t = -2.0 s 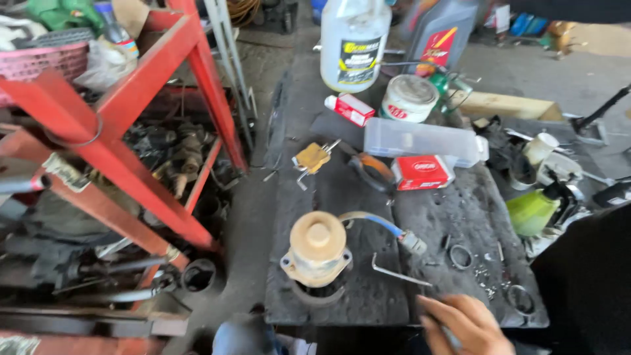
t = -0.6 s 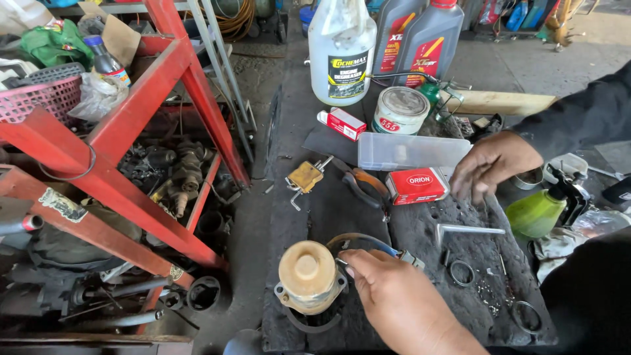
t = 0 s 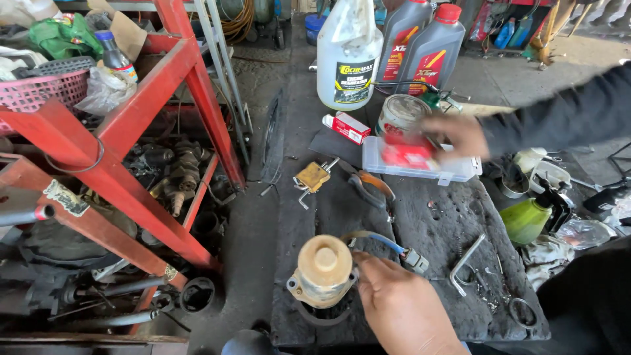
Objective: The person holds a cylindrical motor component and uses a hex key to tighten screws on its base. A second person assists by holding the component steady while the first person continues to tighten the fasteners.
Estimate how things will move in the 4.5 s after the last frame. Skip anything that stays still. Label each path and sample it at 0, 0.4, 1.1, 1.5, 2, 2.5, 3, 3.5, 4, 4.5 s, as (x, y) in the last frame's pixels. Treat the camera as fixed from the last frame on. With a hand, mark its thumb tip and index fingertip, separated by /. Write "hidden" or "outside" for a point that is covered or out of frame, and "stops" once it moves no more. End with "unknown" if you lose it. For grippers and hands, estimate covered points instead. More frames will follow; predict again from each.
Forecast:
small silver hex key: (352, 244) (353, 246) (359, 248) (335, 221) (355, 257) (353, 259) (352, 265) (350, 238) (346, 205) (307, 346)
right hand: (365, 281)/(353, 255) (355, 282)/(349, 260) (379, 278)/(349, 260) (345, 243)/(354, 253) (364, 266)/(358, 255) (369, 279)/(355, 258) (357, 279)/(352, 262) (364, 297)/(352, 268) (357, 226)/(351, 228) (321, 332)/(316, 325)

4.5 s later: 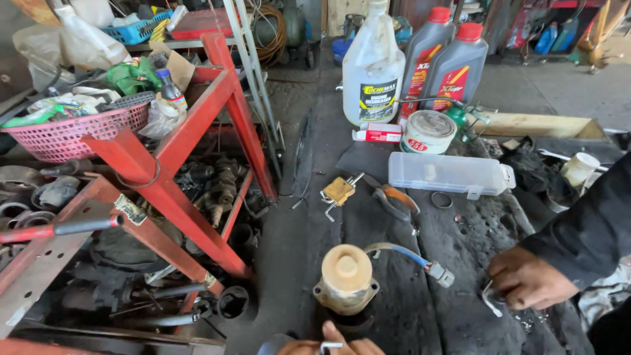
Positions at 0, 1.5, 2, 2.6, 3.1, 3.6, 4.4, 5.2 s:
small silver hex key: (330, 346) hidden (301, 280) (312, 293) (313, 284) (300, 285) (312, 295) (304, 283)
left hand: (329, 308)/(334, 331) (329, 309)/(323, 315) (303, 292)/(304, 280) (307, 293)/(317, 286) (313, 291)/(315, 290) stops

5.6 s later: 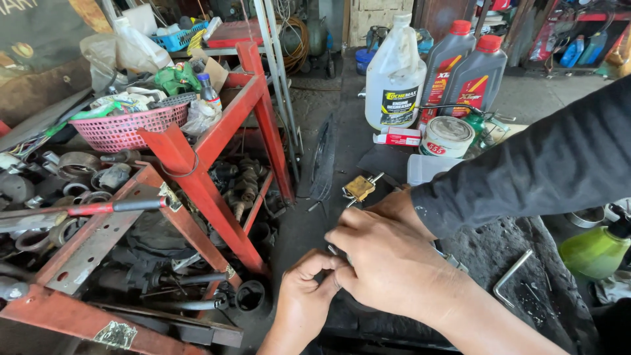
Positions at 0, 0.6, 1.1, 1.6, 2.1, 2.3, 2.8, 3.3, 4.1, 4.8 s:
small silver hex key: (333, 250) (343, 262) (345, 260) (346, 258) (347, 256) (343, 256) (332, 256) (333, 254) (335, 250) (344, 260)
right hand: (343, 262)/(351, 261) (341, 269)/(349, 264) (354, 276)/(348, 280) (346, 267)/(347, 264) (346, 266)/(353, 267) (359, 269)/(354, 275) (343, 267)/(351, 268) (342, 264)/(355, 264) (346, 261)/(327, 252) (344, 275)/(348, 272)

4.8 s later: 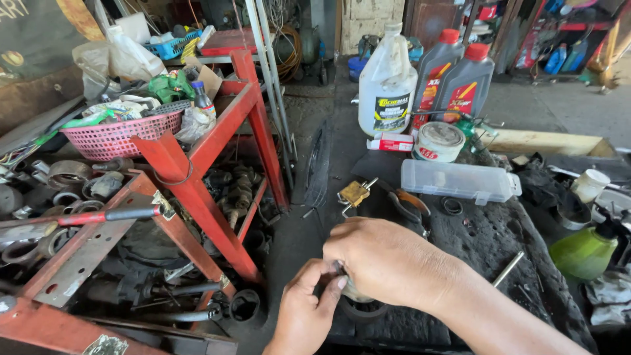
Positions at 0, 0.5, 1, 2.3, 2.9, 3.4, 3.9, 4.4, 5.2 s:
small silver hex key: (340, 265) (329, 261) (337, 258) (345, 254) (439, 350) outside outside outside outside
left hand: (339, 279)/(338, 272) (339, 280)/(337, 274) (338, 280)/(337, 277) (341, 283)/(342, 278) (345, 292)/(334, 287) (344, 293)/(340, 280) (343, 290)/(344, 282) (346, 295)/(339, 285) (340, 290)/(343, 282)
right hand: (341, 280)/(345, 277) (337, 267)/(342, 270) (338, 271)/(333, 261) (362, 248)/(347, 238) (442, 315)/(429, 304) outside/(428, 345) outside outside outside

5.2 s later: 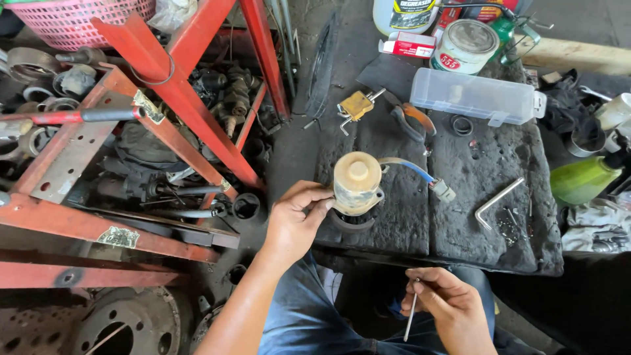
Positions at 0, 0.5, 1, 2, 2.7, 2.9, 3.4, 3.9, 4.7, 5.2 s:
small silver hex key: (411, 312) (409, 309) (399, 301) (389, 286) (397, 214) (400, 193) (407, 138) (390, 155) (388, 158) (393, 164)
small metal screw: hidden hidden hidden (382, 277) (377, 149) (376, 124) stops
left hand: (330, 202)/(334, 194) (331, 203)/(331, 194) (333, 200)/(334, 194) (380, 286)/(371, 275) (297, 274)/(269, 247) (293, 277)/(263, 249) (284, 249)/(272, 233) (391, 173)/(389, 162) (388, 168)/(386, 164) (382, 153)/(384, 162)
right hand: (414, 284)/(406, 277) (410, 284)/(404, 275) (400, 275)/(392, 268) (396, 280)/(392, 272) (393, 116)/(396, 118) (394, 114)/(389, 107) (407, 142)/(401, 135) (398, 154)/(393, 151) (401, 153)/(392, 156) (397, 164)/(393, 157)

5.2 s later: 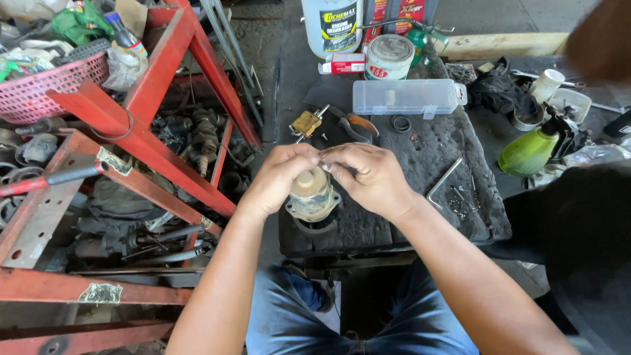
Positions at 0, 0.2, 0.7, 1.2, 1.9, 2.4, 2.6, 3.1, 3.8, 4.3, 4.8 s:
left hand: (317, 159)/(322, 167) (322, 149)/(326, 168) (320, 170)/(327, 168) (333, 169)/(337, 168) (327, 170)/(329, 168) (321, 170)/(327, 167) (318, 166)/(324, 165) (324, 170)/(332, 161) (314, 168)/(323, 164) stops
right hand: (329, 166)/(322, 160) (324, 169)/(322, 157) (326, 167)/(317, 159) (334, 153)/(317, 159) (323, 159)/(313, 155) (325, 169)/(316, 162) (325, 168)/(317, 162) (331, 159)/(321, 162) (326, 166)/(312, 172) (334, 164)/(328, 167) (331, 164)/(337, 167)

